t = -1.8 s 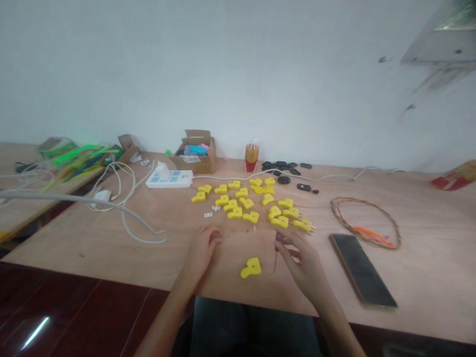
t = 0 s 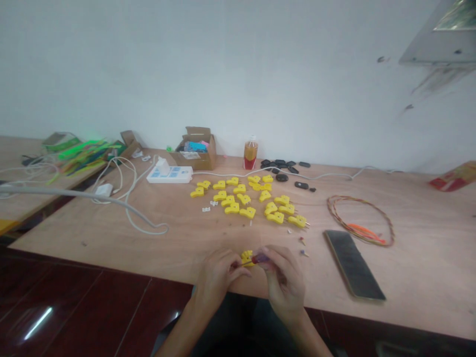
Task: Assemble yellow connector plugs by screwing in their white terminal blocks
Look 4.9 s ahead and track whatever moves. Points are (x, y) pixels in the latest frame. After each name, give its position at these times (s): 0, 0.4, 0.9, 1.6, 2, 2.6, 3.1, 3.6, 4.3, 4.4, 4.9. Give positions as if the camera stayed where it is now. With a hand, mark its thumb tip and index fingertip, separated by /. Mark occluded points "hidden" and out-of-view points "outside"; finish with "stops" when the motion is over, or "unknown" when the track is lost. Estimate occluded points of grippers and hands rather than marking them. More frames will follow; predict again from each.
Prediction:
purple-handled screwdriver: (254, 259) (256, 259) (262, 259) (262, 252) (255, 255) (258, 249) (258, 247) (254, 254) (261, 252) stops
left hand: (251, 266)/(239, 271) (249, 266)/(240, 270) (250, 260)/(246, 267) (247, 266)/(248, 242) (246, 266)/(248, 244) (247, 263)/(250, 252) stops
right hand: (265, 260)/(260, 250) (268, 261)/(262, 253) (274, 259)/(274, 254) (272, 255)/(273, 245) (264, 263)/(257, 251) (261, 252)/(257, 246) (257, 246)/(261, 249) (256, 254)/(254, 256) (262, 250)/(268, 252) (261, 252)/(266, 251) (258, 253)/(262, 253)

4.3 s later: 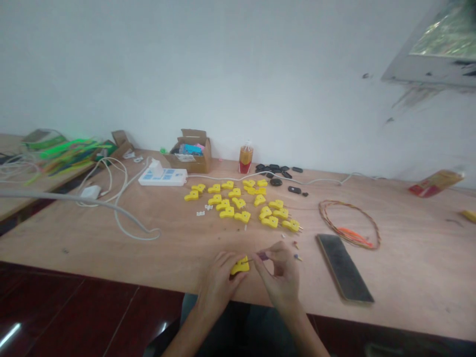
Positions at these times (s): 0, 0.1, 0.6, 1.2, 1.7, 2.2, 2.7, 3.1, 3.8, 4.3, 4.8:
purple-handled screwdriver: (257, 257) (256, 257) (255, 257) (255, 252) (279, 246) (301, 240) (325, 208) (311, 249) (309, 253) stops
yellow connector plug: (240, 266) (240, 266) (240, 265) (240, 264) (241, 263) (285, 232) (300, 210) stops
white terminal block: (208, 207) (208, 207) (208, 207) (208, 207) (208, 207) (208, 207) (208, 207) (208, 207) (208, 207) (206, 206) (249, 269)
left hand: (241, 269)/(246, 257) (242, 270)/(246, 258) (240, 269)/(245, 257) (240, 271)/(244, 254) (235, 265)/(237, 248) (233, 262)/(236, 251) (233, 257)/(238, 254) (235, 258)/(239, 255) (206, 228)/(212, 219) (214, 205)/(211, 199) (245, 272)/(251, 269)
right hand: (257, 255)/(263, 257) (256, 257)/(261, 256) (253, 258)/(257, 258) (257, 254)/(262, 250) (249, 276)/(246, 258) (287, 239)/(287, 227) (313, 215)/(308, 206) (306, 248)/(300, 239) (279, 257)/(277, 239) (286, 253)/(280, 239) (286, 253)/(285, 247)

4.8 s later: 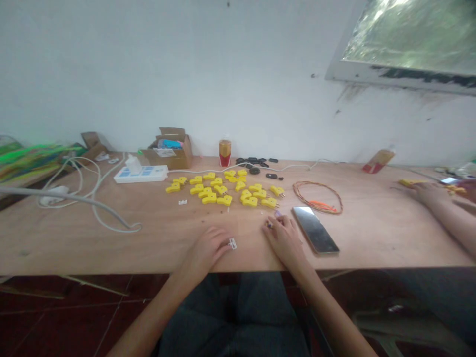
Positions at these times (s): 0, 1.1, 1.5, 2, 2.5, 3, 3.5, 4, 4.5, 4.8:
brass pin with red terminal: hidden (241, 248) (238, 244) (238, 243) (237, 242) (238, 243) (236, 244) (237, 243) stops
brass pin with blue terminal: (276, 231) (276, 231) (276, 231) (276, 231) (276, 231) (276, 231) (276, 231) (276, 231) (275, 231) (263, 238)
left hand: (229, 246)/(234, 242) (227, 259)/(235, 230) (227, 251)/(236, 228) (228, 248)/(236, 228) (227, 252)/(235, 230) (226, 255)/(235, 232) (229, 247)/(235, 230) (229, 246)/(236, 229) (230, 240)/(234, 231) (231, 242)/(234, 231)
right hand: (265, 225)/(264, 221) (245, 244)/(238, 246) (249, 239)/(235, 238) (244, 239)/(235, 242) (242, 242)/(231, 242) (248, 241)/(234, 242) (242, 244)/(230, 245) (242, 243)/(231, 242) (273, 225)/(270, 225) (258, 231)/(255, 230)

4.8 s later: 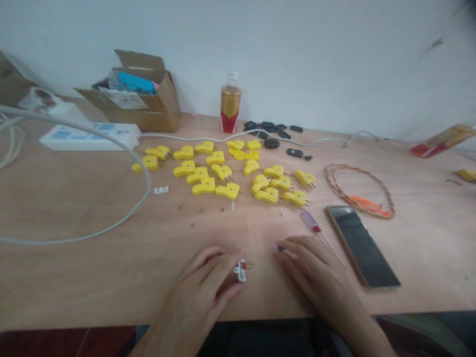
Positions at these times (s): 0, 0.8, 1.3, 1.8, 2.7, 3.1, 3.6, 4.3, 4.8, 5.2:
brass pin with blue terminal: (280, 248) (262, 265) (263, 267) (246, 288) (252, 287) (254, 285) (249, 274) (244, 276) stops
tiny screw: (222, 208) (222, 208) (225, 220) hidden hidden hidden hidden hidden hidden hidden
left hand: (238, 280)/(244, 255) (212, 241)/(224, 233) (218, 225)/(231, 228) (238, 295)/(250, 279) (249, 284)/(249, 277) (249, 281)/(251, 281) (238, 274)/(249, 253) (235, 273)/(247, 255) (236, 270)/(247, 259) (239, 275)/(246, 262)
right hand: (284, 255)/(275, 249) (269, 271)/(256, 265) (272, 273)/(261, 271) (265, 296)/(248, 293) (272, 293)/(255, 293) (273, 292)/(258, 293) (263, 279)/(251, 280) (257, 278)/(242, 278) (261, 286)/(242, 282) (317, 231)/(308, 217)

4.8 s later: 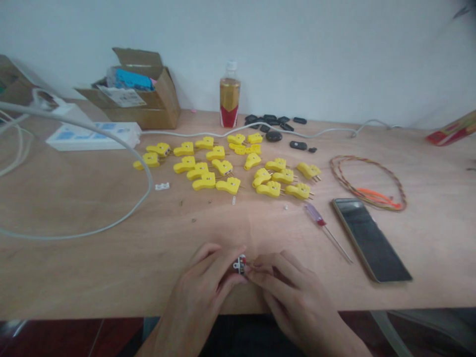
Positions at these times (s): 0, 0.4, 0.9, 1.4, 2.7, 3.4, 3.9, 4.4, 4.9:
white terminal block cover: hidden hidden hidden hidden hidden (281, 256) (256, 266) (246, 265) (236, 264)
left hand: (237, 264)/(248, 253) (240, 269)/(247, 256) (234, 268)/(244, 259) (228, 268)/(242, 257) (232, 269)/(236, 261) (239, 265)/(238, 258) (237, 271)/(239, 261) (228, 269)/(238, 262) (228, 271)/(238, 261)
right hand: (262, 280)/(243, 276) (322, 224)/(312, 211) (273, 217)/(265, 210) (270, 216)/(260, 211) (295, 269)/(272, 252) (281, 261)/(275, 247) (258, 272)/(248, 260) (231, 268)/(229, 272) (245, 281)/(228, 269)

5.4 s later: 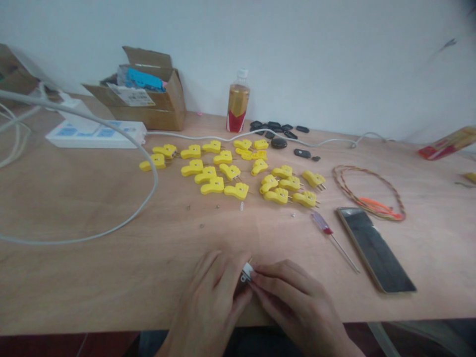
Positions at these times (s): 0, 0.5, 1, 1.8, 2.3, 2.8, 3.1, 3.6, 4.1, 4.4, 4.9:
white terminal block: (245, 275) (246, 274) (248, 273) (240, 272) (248, 274) (250, 279) (249, 277) (268, 280) (283, 271) (292, 270) (288, 278)
white terminal block cover: (248, 270) (249, 272) (249, 272) (243, 272) (251, 277) (254, 282) (253, 277) (271, 283) (284, 270) (295, 269) (291, 278)
yellow plug half shell: (260, 155) (260, 155) (260, 155) (260, 155) (260, 155) (260, 155) (260, 155) (260, 155) (264, 145) (274, 144) (252, 255)
right hand: (261, 288)/(249, 282) (262, 284)/(251, 284) (257, 282)/(241, 283) (248, 277)/(235, 267) (261, 286)/(239, 273) (257, 285)/(239, 279) (261, 288)/(244, 286) (273, 301)/(263, 278) (284, 282)/(280, 270) (294, 275)/(285, 272) (288, 279)/(284, 256)

